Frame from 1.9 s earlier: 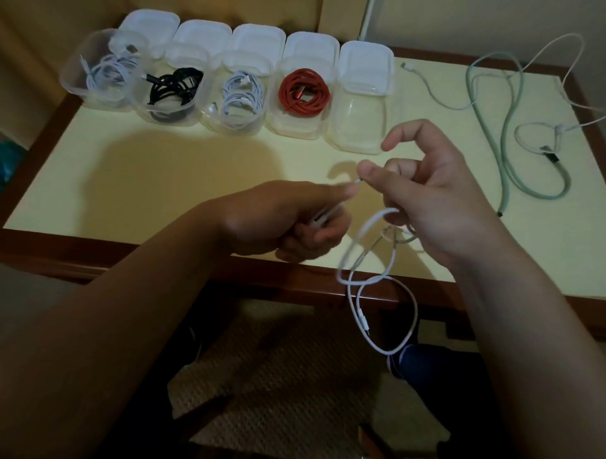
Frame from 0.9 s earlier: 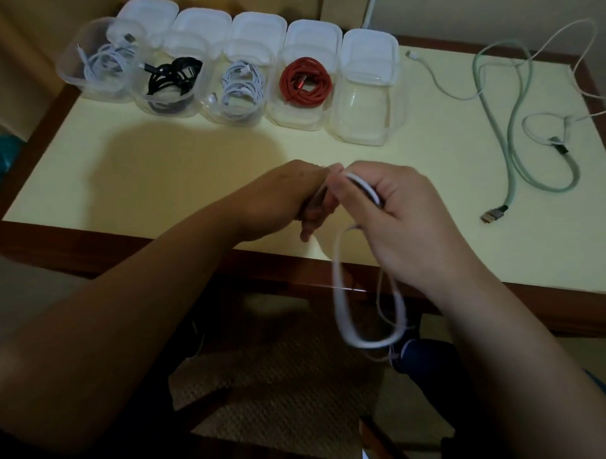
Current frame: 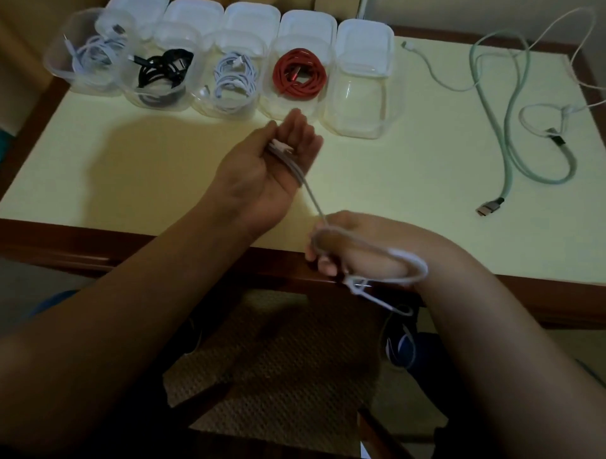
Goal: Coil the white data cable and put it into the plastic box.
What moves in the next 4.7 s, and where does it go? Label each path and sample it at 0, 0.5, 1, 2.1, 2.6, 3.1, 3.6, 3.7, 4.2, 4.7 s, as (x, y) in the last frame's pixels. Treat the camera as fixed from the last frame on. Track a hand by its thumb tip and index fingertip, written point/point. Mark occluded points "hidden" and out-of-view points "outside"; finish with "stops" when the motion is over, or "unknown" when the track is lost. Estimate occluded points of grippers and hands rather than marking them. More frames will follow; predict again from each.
white data cable: (327, 225) (357, 249) (367, 190) (356, 148) (367, 128) (306, 179) (285, 181) (305, 184) (364, 163) (353, 131)
left hand: (280, 123)/(304, 118) (321, 165)/(295, 205) (298, 137)/(257, 161) (218, 90)/(207, 119) (297, 116)/(260, 148) (270, 88)/(292, 138) (282, 113)/(299, 154) (318, 146)/(314, 196) (309, 116)/(277, 149) (294, 108)/(264, 138)
right hand: (303, 238)/(312, 259) (339, 257)/(331, 243) (374, 163)/(347, 207) (407, 175)/(412, 182) (390, 125)/(389, 168) (311, 184)/(331, 219) (307, 207)/(326, 237) (318, 194)/(332, 222) (372, 143)/(365, 197) (366, 165)/(364, 177)

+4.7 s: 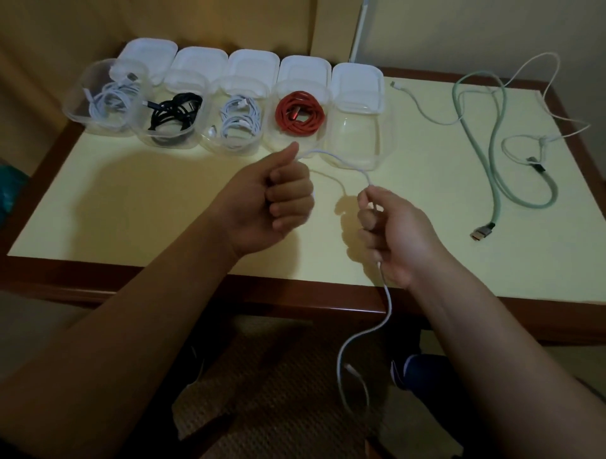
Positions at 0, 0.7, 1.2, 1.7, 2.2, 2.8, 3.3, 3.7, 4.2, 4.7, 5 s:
white data cable: (355, 169) (320, 217) (308, 195) (317, 226) (329, 213) (287, 223) (325, 213) (323, 210) (283, 193) (274, 188) (295, 201)
left hand: (301, 151)/(276, 178) (341, 180)/(328, 238) (299, 153)/(325, 161) (345, 183)/(317, 247) (332, 175)/(293, 206) (281, 170)/(267, 195) (334, 182)/(289, 207) (347, 160)/(299, 201) (272, 158)/(262, 179) (258, 158)/(249, 176) (285, 170)/(272, 188)
right hand: (366, 197)/(366, 209) (345, 200)/(337, 214) (326, 222)/(327, 248) (333, 208)/(332, 221) (335, 197)/(322, 220) (295, 253)/(301, 262) (329, 194)/(318, 218) (335, 176)/(325, 197) (320, 203)/(343, 222) (392, 191)/(393, 212) (353, 194)/(349, 203)

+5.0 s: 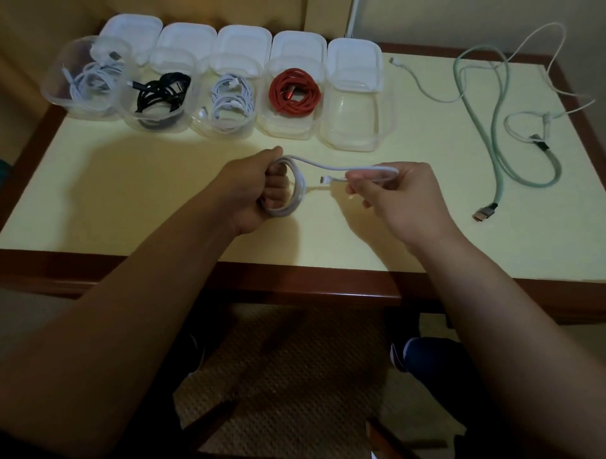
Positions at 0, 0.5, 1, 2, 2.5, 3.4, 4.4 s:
white data cable: (292, 185) (304, 194) (301, 189) (317, 200) (352, 178) (351, 179) (340, 202)
left hand: (280, 153)/(268, 171) (300, 161)/(285, 182) (287, 144)/(274, 172) (311, 148)/(309, 187) (342, 162)/(340, 159) (300, 166)/(314, 175) (338, 196)/(331, 180)
right hand: (353, 176)/(348, 186) (334, 195)/(332, 203) (308, 244)/(300, 213) (329, 167)/(311, 197) (376, 143)/(377, 182) (367, 146)/(379, 174) (352, 164)/(339, 197)

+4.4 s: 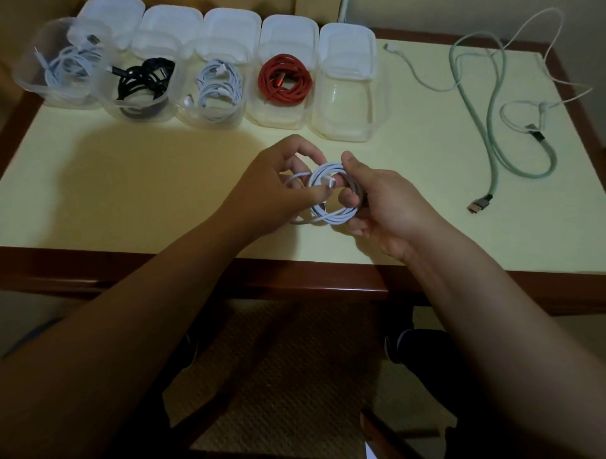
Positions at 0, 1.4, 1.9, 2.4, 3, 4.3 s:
white data cable: (331, 194) (297, 204) (308, 201) (322, 194) (327, 192) (306, 133)
left hand: (330, 188)/(323, 170) (294, 197)/(295, 177) (300, 196)/(298, 188) (312, 190)/(312, 187) (327, 185)/(314, 180) (272, 118)/(279, 136)
right hand: (343, 154)/(330, 189) (301, 214)/(288, 209) (335, 174)/(335, 172) (346, 172)/(342, 189) (343, 181)/(327, 188) (320, 129)/(318, 136)

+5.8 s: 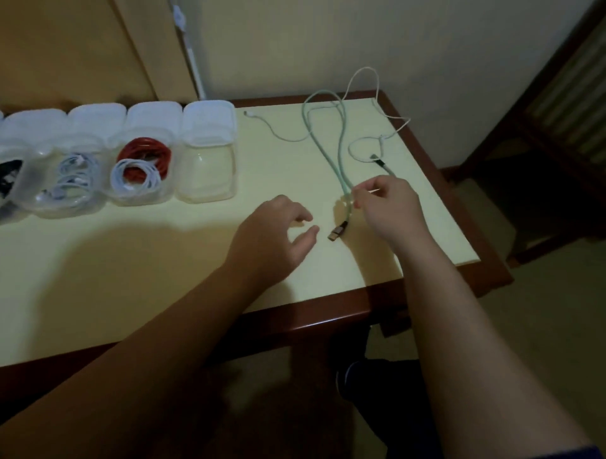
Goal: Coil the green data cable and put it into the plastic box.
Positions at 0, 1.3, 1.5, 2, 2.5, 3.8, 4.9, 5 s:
green data cable: (342, 173) (269, 225) (259, 243) (193, 239) (223, 241) (179, 244) (155, 226) (158, 227)
thin white cable: (367, 95) (304, 118) (299, 124) (304, 138) (292, 149) (263, 163) stops
left hand: (316, 228)/(308, 222) (151, 209)/(128, 241) (137, 193)/(132, 204) (185, 212)/(184, 273) (154, 210)/(140, 218) (153, 198)/(146, 200) (127, 196)/(164, 194) (127, 196)/(167, 199)
right hand: (361, 189)/(353, 192) (176, 259)/(183, 282) (181, 268)/(202, 294) (189, 229)/(212, 236) (189, 255)/(201, 284) (190, 231)/(181, 262) (183, 247)/(188, 274) (177, 254)/(194, 277)

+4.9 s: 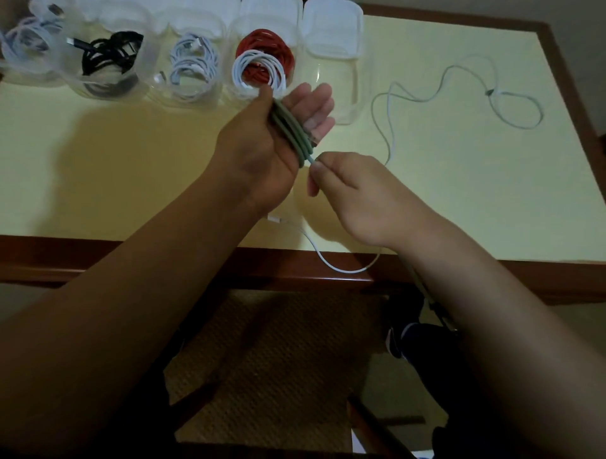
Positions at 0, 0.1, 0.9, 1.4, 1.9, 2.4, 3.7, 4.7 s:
green data cable: (294, 134) (295, 137) (329, 166) (312, 176) (296, 169) (306, 157) (298, 163) (357, 129)
left hand: (270, 92)/(315, 97) (268, 93)/(312, 105) (343, 108)/(295, 162) (312, 117)/(302, 150) (307, 116)/(292, 148) (307, 117)/(300, 152) (293, 93)/(296, 130) (328, 149)/(324, 171)
right hand: (316, 166)/(314, 197) (311, 171)/(318, 201) (316, 142)/(331, 175) (319, 142)/(336, 177) (352, 170)/(345, 180) (340, 144)/(321, 156) (299, 235)/(306, 201) (391, 109)/(376, 128)

